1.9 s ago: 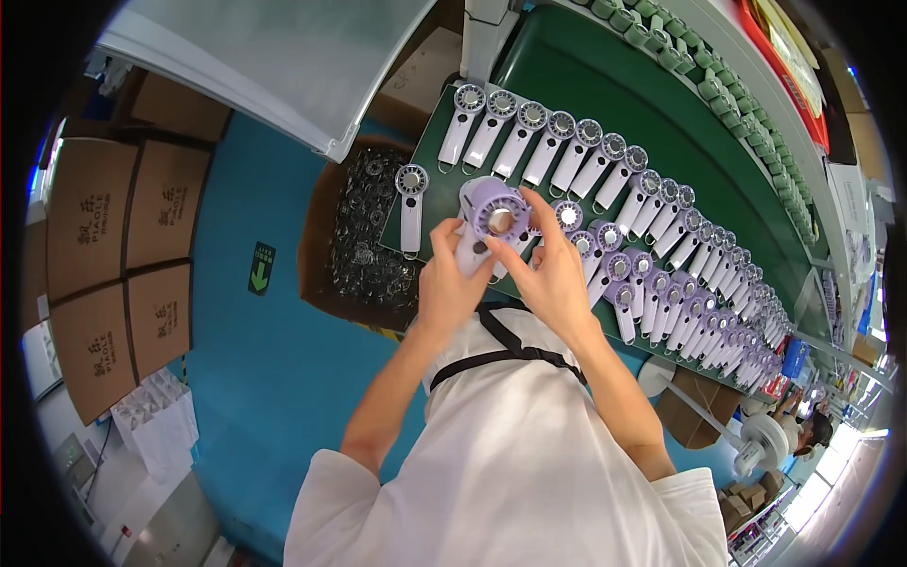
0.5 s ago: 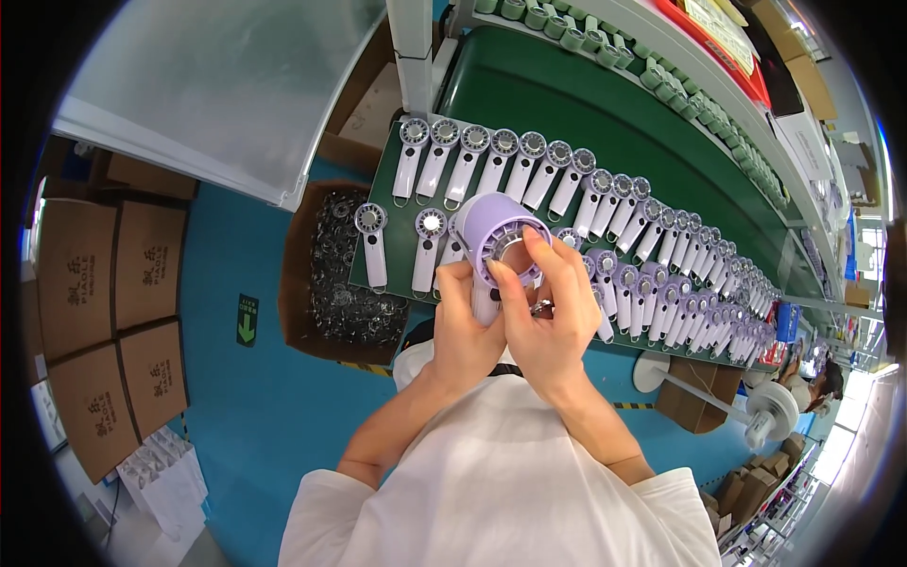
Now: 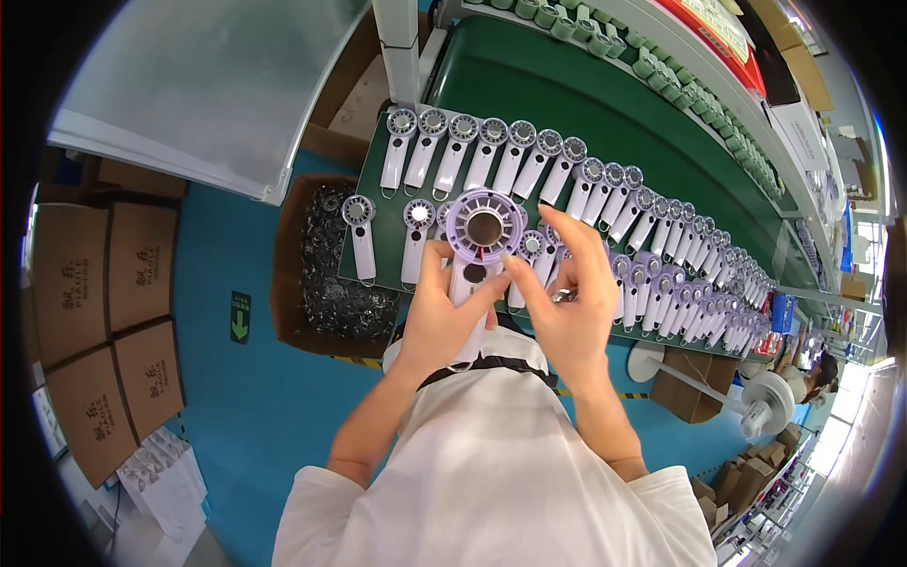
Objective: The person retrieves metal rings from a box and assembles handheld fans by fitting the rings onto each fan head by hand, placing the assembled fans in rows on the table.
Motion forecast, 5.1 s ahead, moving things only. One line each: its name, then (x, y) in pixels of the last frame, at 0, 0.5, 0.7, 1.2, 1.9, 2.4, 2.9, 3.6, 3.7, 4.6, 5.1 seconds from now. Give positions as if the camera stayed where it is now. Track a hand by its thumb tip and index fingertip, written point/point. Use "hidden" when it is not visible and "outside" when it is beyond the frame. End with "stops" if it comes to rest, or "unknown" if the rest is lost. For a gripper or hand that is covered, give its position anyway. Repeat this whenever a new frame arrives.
lilac handheld fan: (476, 258) (494, 262) (499, 264) (502, 272) (507, 273) (471, 265) (488, 270) (465, 256) (479, 263) (498, 276) (498, 280)
shiny metal ring: (563, 291) (570, 285) (571, 271) (570, 271) (559, 282) (567, 265) (563, 273) (505, 288) (512, 300) (523, 249) (526, 252)
left hand: (505, 280)/(471, 256) (520, 288)/(485, 264) (519, 286)/(485, 261) (521, 291)/(487, 271) (524, 292)/(492, 273) (490, 275)/(465, 259) (503, 281)/(482, 262) (489, 274)/(460, 244) (497, 281)/(469, 249) (513, 291)/(492, 268) (526, 296)/(495, 272)
right hand: (508, 264)/(546, 209) (515, 269)/(534, 214) (528, 270)/(546, 199) (526, 275)/(534, 212) (522, 274)/(533, 212) (576, 248)/(566, 228) (574, 252)/(576, 242) (513, 294)/(522, 276) (512, 288)/(514, 275) (538, 244)/(545, 230) (545, 242)/(557, 237)

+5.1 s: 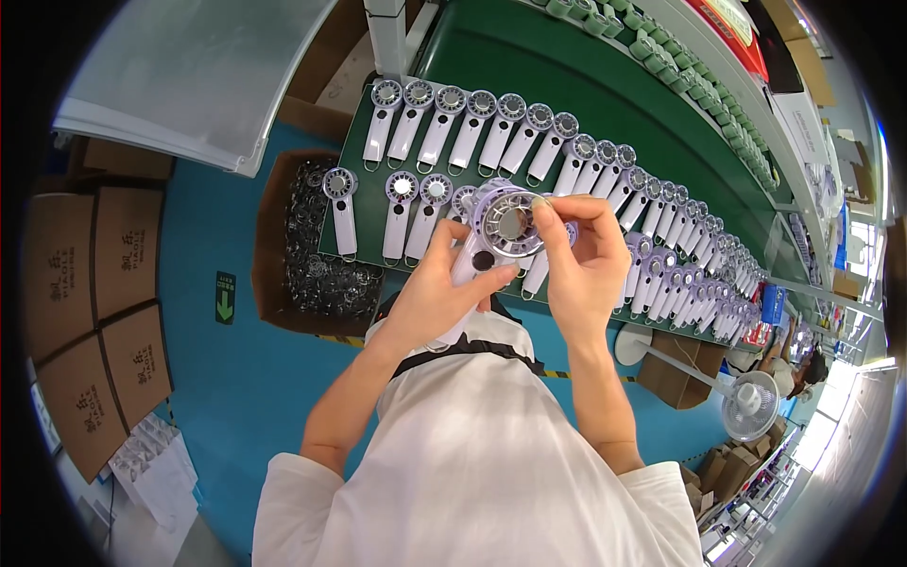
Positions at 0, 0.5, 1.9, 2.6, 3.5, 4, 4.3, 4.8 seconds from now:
lilac handheld fan: (482, 254) (485, 249) (364, 209) (379, 204) (370, 206) stops
lilac handheld fan: (398, 211) (398, 211) (398, 211) (398, 211) (398, 211) (399, 211) (404, 213) (577, 238)
shiny metal ring: (512, 224) (511, 229) (366, 185) (379, 180) (368, 180) stops
left hand: (511, 271)/(479, 246) (482, 243)/(478, 244) (374, 225)/(355, 210) (380, 225)/(358, 209) (397, 225)/(378, 217) (399, 225)/(376, 214) (407, 220)/(376, 213) (550, 238)/(534, 229)
right hand: (532, 213)/(545, 208) (527, 224)/(550, 220) (477, 270)/(479, 262) (526, 277)/(526, 273) (510, 288)/(510, 284) (530, 305)/(531, 302) (628, 290)/(624, 291) (713, 275)/(728, 273)

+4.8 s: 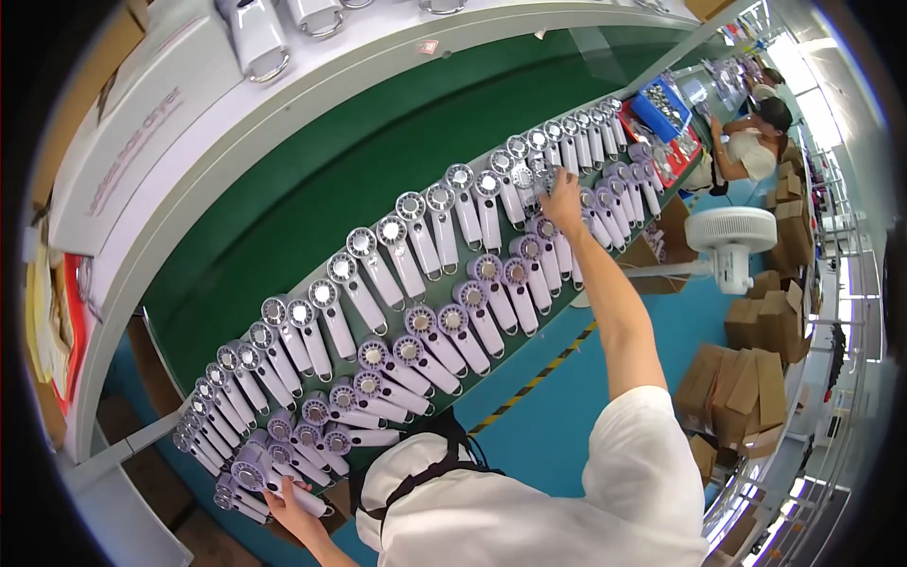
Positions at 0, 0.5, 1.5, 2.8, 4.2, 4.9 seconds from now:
lilac handheld fan: (276, 485) (286, 483) (284, 459) (309, 463) (311, 463) (291, 464)
left hand: (283, 477)/(275, 475) (296, 473)/(286, 470) (265, 489)/(256, 483) (274, 523)/(273, 510) (275, 529)/(277, 514) (265, 526)/(262, 515)
right hand: (545, 195)/(560, 170) (556, 170)/(556, 165) (315, 467)/(296, 457) (266, 519)/(229, 488) (251, 519)/(231, 491) (260, 527)/(245, 525)

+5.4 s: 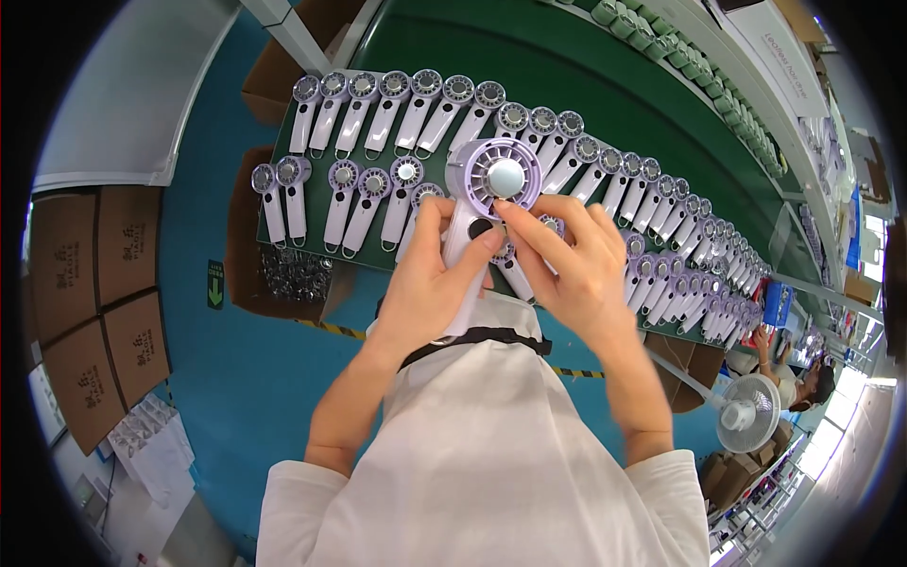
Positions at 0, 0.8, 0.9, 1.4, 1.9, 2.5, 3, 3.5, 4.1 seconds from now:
lilac handheld fan: (480, 223) (440, 231) (440, 228) (419, 212) (444, 254) (434, 256) (394, 248) (314, 257) (302, 193)
shiny metal ring: hidden hidden hidden (546, 200) (468, 232) (460, 246) (425, 240) (324, 228) (299, 171)
shiny metal ring: hidden hidden hidden hidden (563, 236) (566, 235) hidden hidden (444, 314)
left hand: (494, 234)/(470, 225) (475, 234)/(461, 226) (475, 234)/(461, 225) (443, 216)/(440, 202) (494, 264)/(473, 239) (488, 260)/(472, 247) (463, 249)/(454, 237) (395, 245)/(369, 225) (339, 194)/(315, 187)
right hand: (526, 234)/(508, 207) (555, 197)/(560, 173) (541, 206)/(543, 186) (575, 205)/(573, 192) (520, 212)/(510, 189) (515, 223)/(504, 202) (499, 263)/(500, 175) (416, 233)/(424, 199) (443, 311)/(436, 294)

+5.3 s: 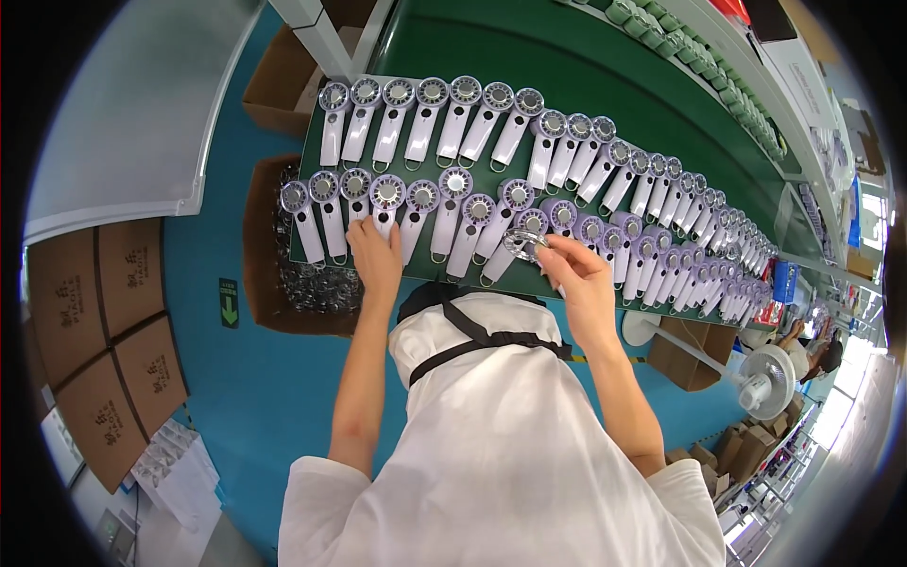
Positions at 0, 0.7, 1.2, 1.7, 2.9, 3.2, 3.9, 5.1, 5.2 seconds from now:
lilac handheld fan: (384, 217) (457, 262) (495, 267) (508, 266) (511, 256) (519, 266) (514, 279) (389, 206) (389, 204)
shiny metal ring: (526, 244) (552, 264) (609, 223) (589, 247) (598, 251) (567, 261) (548, 283) (399, 179) (392, 179)
left hand: (395, 227)/(373, 220) (479, 275)/(452, 244) (513, 279)/(481, 252) (525, 276)/(491, 250) (531, 266)/(501, 243) (541, 279)/(511, 251) (517, 269)/(504, 267) (398, 213)/(373, 202) (393, 214)/(367, 204)
right hand: (541, 256)/(540, 241) (551, 252)/(559, 225) (615, 222)/(610, 187) (534, 259)/(559, 200) (598, 232)/(613, 204) (559, 230)/(565, 210) (545, 255)/(561, 181) (509, 292)/(513, 274) (509, 299)/(512, 280)

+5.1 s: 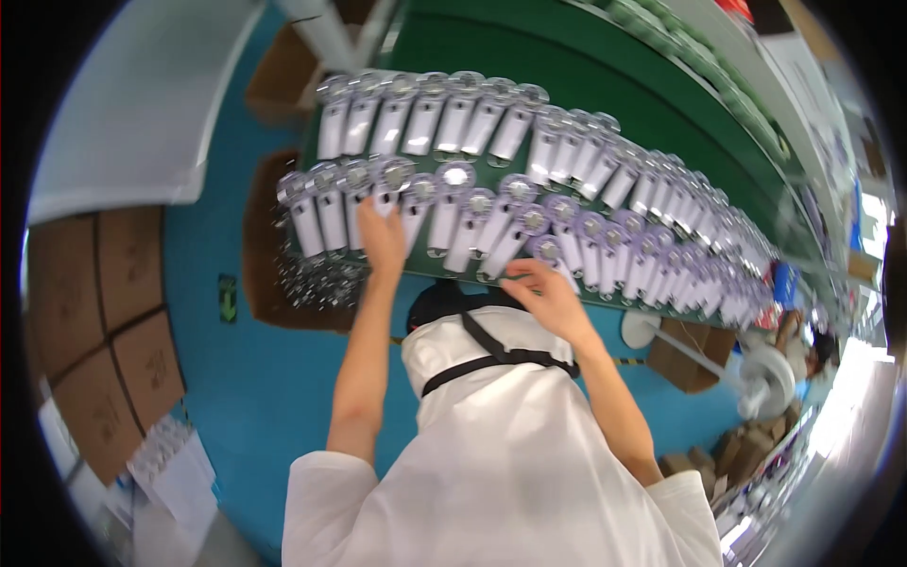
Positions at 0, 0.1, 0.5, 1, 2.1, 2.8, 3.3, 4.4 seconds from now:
lilac handheld fan: (385, 200) (384, 199) (372, 204) hidden hidden (466, 213) stops
lilac handheld fan: (414, 213) (414, 213) (414, 213) (415, 214) (702, 255) (740, 284) (740, 290) (750, 294)
shiny metal ring: (395, 173) (387, 174) (372, 177) hidden hidden (462, 182) stops
shiny metal ring: hidden hidden hidden hidden (720, 249) (750, 266) (755, 272) (753, 255)
left hand: (394, 208)/(370, 196) (390, 209)/(364, 199) (381, 211)/(359, 200) (407, 218)/(385, 215) (657, 259)/(643, 239) (712, 285)/(693, 263) (714, 287)/(694, 273) (721, 291)/(704, 275)
right hand: (505, 287)/(510, 269) (505, 293)/(509, 275) (526, 294)/(529, 282) (592, 308)/(592, 302) (718, 250)/(721, 249) (756, 270)/(758, 258) (752, 277)/(760, 264) (733, 285)/(750, 256)

